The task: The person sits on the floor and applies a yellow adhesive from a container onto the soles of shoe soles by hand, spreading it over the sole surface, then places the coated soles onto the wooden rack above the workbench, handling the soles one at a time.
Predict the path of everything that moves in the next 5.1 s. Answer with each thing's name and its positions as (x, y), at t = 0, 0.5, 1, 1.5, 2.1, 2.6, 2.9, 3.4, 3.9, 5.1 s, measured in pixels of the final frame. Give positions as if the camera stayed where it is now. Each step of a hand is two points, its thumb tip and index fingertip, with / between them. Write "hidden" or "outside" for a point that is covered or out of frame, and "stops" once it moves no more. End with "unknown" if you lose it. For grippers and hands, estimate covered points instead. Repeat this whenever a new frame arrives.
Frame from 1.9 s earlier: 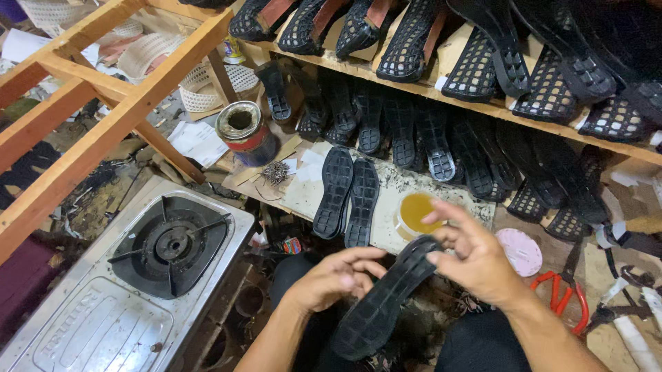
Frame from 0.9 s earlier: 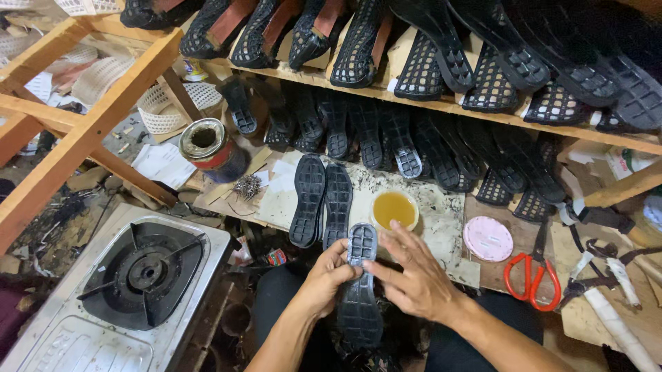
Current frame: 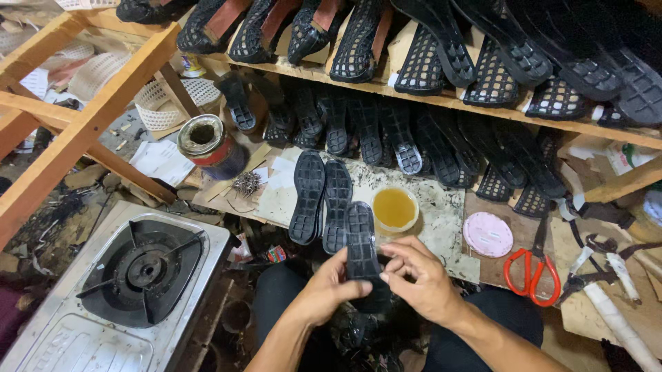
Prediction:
black rubber shoe sole: (364, 256) (350, 282) (345, 251) (339, 234) (358, 246) (395, 254) (363, 245) outside outside (200, 2)
black rubber shoe sole: (441, 36) (441, 36) (441, 36) (441, 36) (441, 36) (441, 36) (441, 36) (441, 36) (441, 36) (338, 232)
left hand: (366, 290)/(371, 254) (344, 273)/(350, 242) (345, 276)/(343, 233) (349, 259)/(338, 219) (279, 239)/(300, 235) (356, 284)/(368, 269) (339, 271)/(343, 247) outside outside (309, 214)/(333, 194)
right hand: (384, 278)/(379, 251) (397, 287)/(373, 282) (398, 278)/(376, 270) (390, 276)/(369, 271) (414, 257)/(414, 211) (417, 240)/(404, 203) (428, 227)/(432, 178) unknown

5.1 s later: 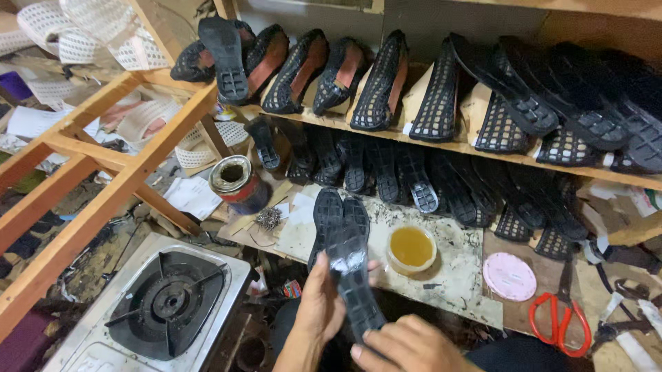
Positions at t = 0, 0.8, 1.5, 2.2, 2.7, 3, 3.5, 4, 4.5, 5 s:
black rubber shoe sole: (355, 283) (377, 309) (469, 286) stops
black rubber shoe sole: (327, 215) (327, 215) (330, 229) (318, 259) (354, 324) (378, 338) (369, 314) (364, 301) (359, 307) (368, 300)
left hand: (325, 261)/(349, 241) (368, 289)/(375, 281) (332, 246)/(318, 232) (327, 274)/(321, 258) (354, 310)/(361, 296) (380, 324)/(388, 305) (370, 298)/(375, 282) (361, 291)/(366, 277) (367, 317)/(372, 295) (370, 315)/(378, 283)
right hand: (374, 361)/(359, 346) (395, 312)/(406, 260) (483, 272)/(498, 233) (416, 282)/(419, 247) (421, 300)/(415, 289) (414, 303)/(395, 282) (412, 330)/(391, 325) (390, 343)/(384, 296) (417, 283)/(420, 262) (415, 332)/(394, 334)

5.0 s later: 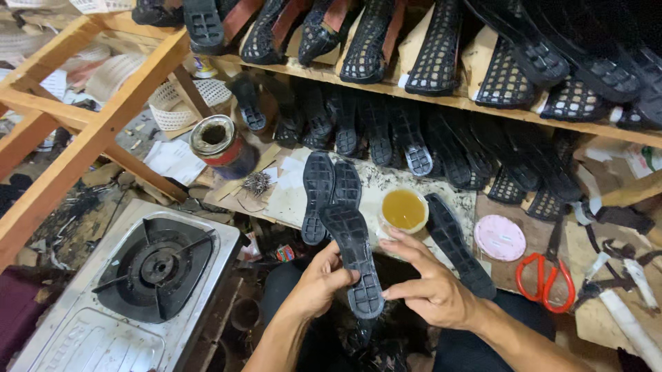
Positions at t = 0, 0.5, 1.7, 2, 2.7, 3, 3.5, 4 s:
black rubber shoe sole: (355, 259) (342, 238) (357, 278) (366, 276) (375, 282) (361, 269) (350, 268) (357, 261)
left hand: (357, 275)/(365, 243) (356, 250)/(352, 225) (357, 278)/(358, 254) (362, 276)/(365, 242) (373, 287)/(379, 247) (359, 264)/(359, 245) (351, 285)/(354, 249) (357, 285)/(363, 248)
right hand: (402, 290)/(380, 292) (392, 297)/(372, 287) (403, 239)/(408, 213) (407, 237)/(410, 227) (414, 249)/(391, 228) (413, 258)/(396, 256) (402, 245)/(405, 239) (403, 273)/(383, 269)

